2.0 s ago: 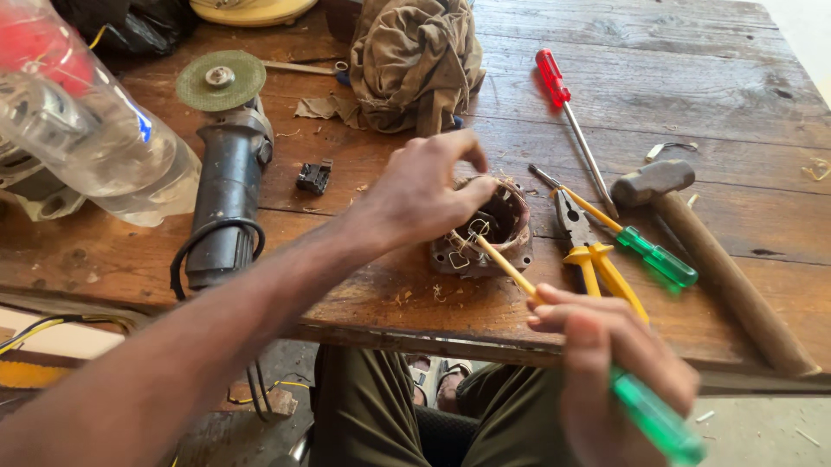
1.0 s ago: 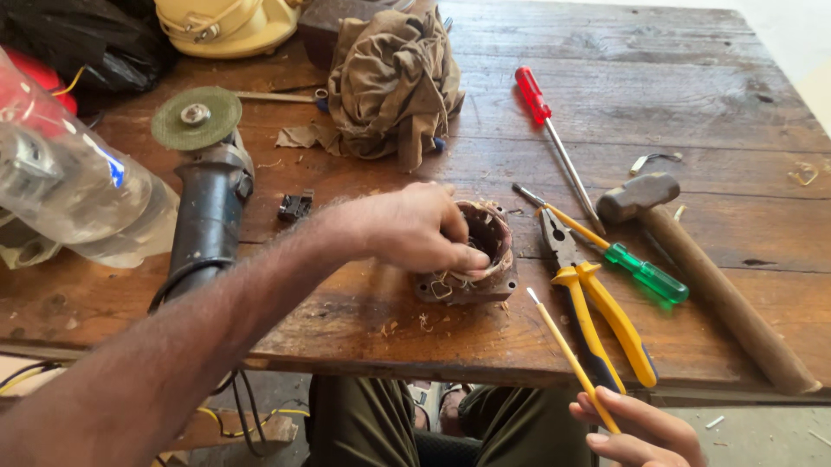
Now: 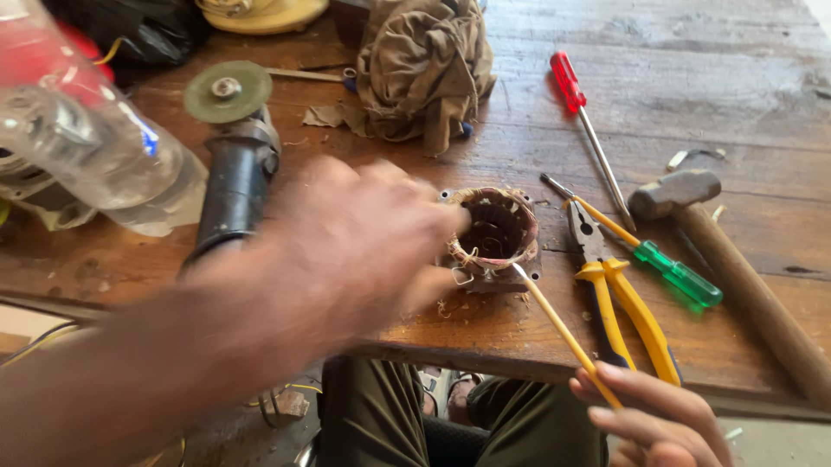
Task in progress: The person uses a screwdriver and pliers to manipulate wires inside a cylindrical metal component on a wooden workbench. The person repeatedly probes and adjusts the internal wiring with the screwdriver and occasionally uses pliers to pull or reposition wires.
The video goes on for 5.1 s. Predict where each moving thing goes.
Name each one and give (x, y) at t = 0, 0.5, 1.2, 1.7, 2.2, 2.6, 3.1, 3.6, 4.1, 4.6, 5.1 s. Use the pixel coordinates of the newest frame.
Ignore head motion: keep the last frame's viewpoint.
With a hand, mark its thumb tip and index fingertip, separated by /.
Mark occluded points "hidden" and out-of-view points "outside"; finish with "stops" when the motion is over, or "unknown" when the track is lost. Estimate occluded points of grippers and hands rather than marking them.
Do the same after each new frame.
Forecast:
long green-handled screwdriver with yellow shaft: (610, 396) (605, 344) (508, 363) (577, 340) (631, 229) (594, 290) (495, 362) (580, 330) (500, 353) (583, 288) (548, 170)
left hand: (409, 292)/(384, 250) (464, 288)/(449, 285) (520, 181)/(506, 192) (508, 159)/(516, 193) (515, 158)/(519, 193) (513, 160)/(517, 194) (513, 163)/(511, 203) (465, 258)/(464, 221) (457, 300)/(487, 173) (461, 297)/(487, 166) (462, 293)/(487, 168)
right hand: (663, 448)/(618, 418) (657, 332)/(590, 347) (498, 383)/(501, 371) (615, 323)/(566, 342) (665, 178)/(640, 216) (606, 255)/(580, 297) (484, 387)/(488, 380) (621, 347)/(587, 348) (489, 385)/(486, 379) (607, 252)/(572, 288) (582, 94)/(560, 137)

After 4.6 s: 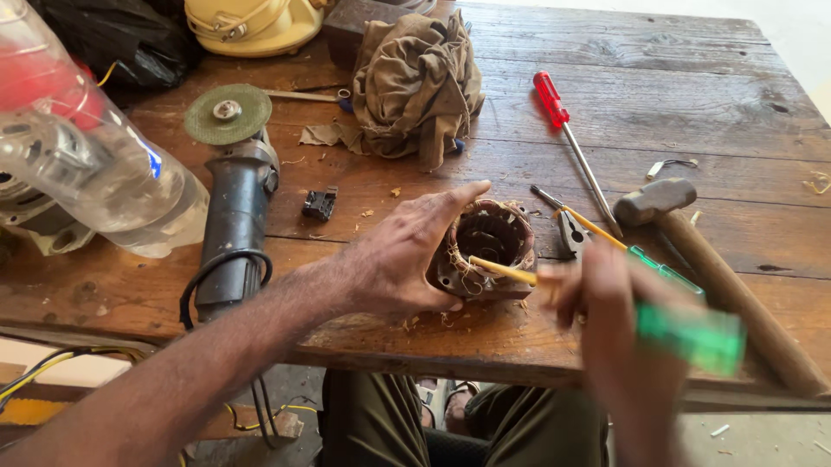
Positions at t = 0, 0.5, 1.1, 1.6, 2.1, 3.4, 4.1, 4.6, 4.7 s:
long green-handled screwdriver with yellow shaft: (578, 293) (538, 183) (646, 355) (672, 391) (639, 359) (600, 261) (498, 376) (492, 435) (521, 437)
cylindrical metal motor stator with wire windings: (487, 248) (489, 250) (491, 246) (494, 248) (510, 255) (499, 259) (501, 260) (512, 248) (509, 256)
left hand: (460, 307)/(481, 181) (461, 303)/(482, 182) (479, 288)/(466, 277) (476, 262)/(466, 260) (508, 260)/(496, 261) (522, 212)/(512, 206) (553, 204)/(522, 193) (537, 278)/(508, 225) (511, 307)/(498, 243)
right hand: (599, 258)/(567, 294) (567, 113)/(548, 152) (719, 332)/(671, 349) (690, 362)/(727, 354) (746, 364)/(642, 360) (644, 212)/(617, 249) (476, 390)/(466, 410) (500, 450)/(497, 454) (562, 461)/(552, 466)

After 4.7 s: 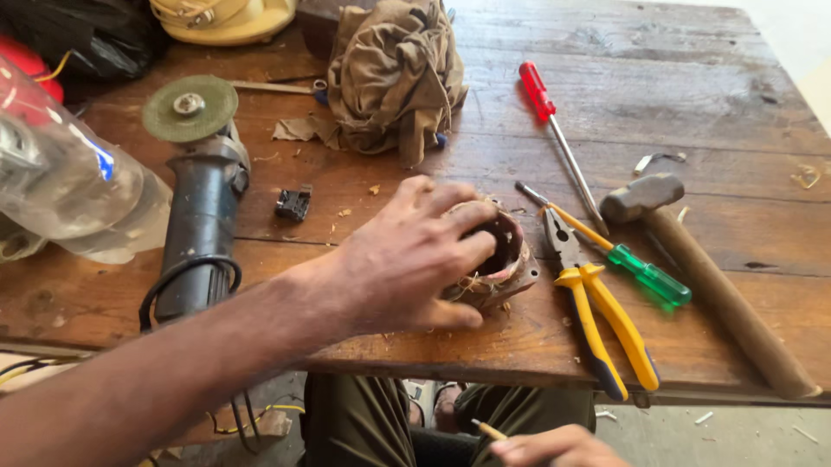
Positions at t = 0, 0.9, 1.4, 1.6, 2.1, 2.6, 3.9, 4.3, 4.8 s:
long green-handled screwdriver with yellow shaft: (504, 441) (598, 402) (590, 394) (578, 398) (579, 397) (575, 398) (628, 282) (627, 348) (615, 276)
left hand: (493, 310)/(479, 243) (486, 235)/(492, 222) (513, 184)/(508, 172) (509, 189)/(500, 178) (510, 191)/(497, 185) (512, 190)/(497, 185) (513, 192)/(503, 182) (513, 192)/(499, 190) (511, 190)/(496, 188)
right hand: (545, 466)/outside outside/(598, 397) (638, 418)/(608, 408) (616, 423)/(605, 407) (625, 428)/(606, 414) (618, 427)/(600, 414) (659, 252)/(633, 253) (675, 350)/(646, 344) (631, 254)/(608, 261)

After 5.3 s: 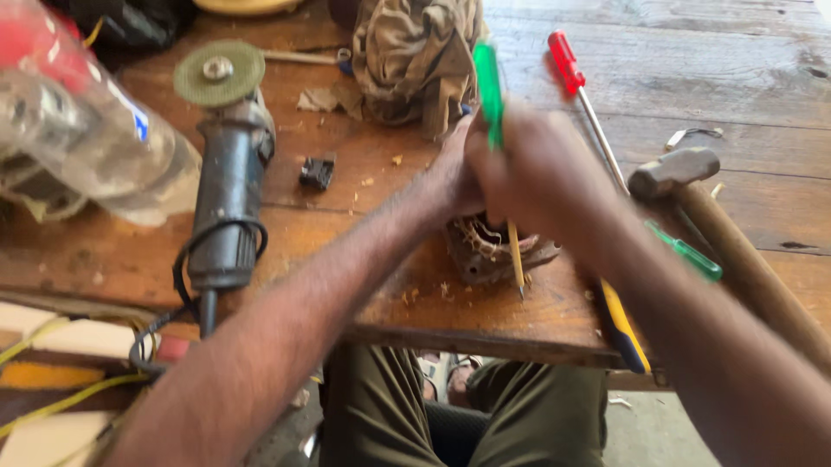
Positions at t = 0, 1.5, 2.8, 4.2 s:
long green-handled screwdriver with yellow shaft: (501, 175) (508, 215) (638, 351) (664, 338)
cylindrical metal motor stator with wire windings: (495, 244) (492, 222) (507, 228) (471, 192)
left hand: (529, 175)/(521, 153) (488, 282)/(479, 253) (506, 296)/(505, 184) (479, 220)/(479, 134)
right hand: (467, 131)/(467, 146) (492, 238)/(497, 235) (672, 373)/(669, 350) (719, 398)/(712, 367)

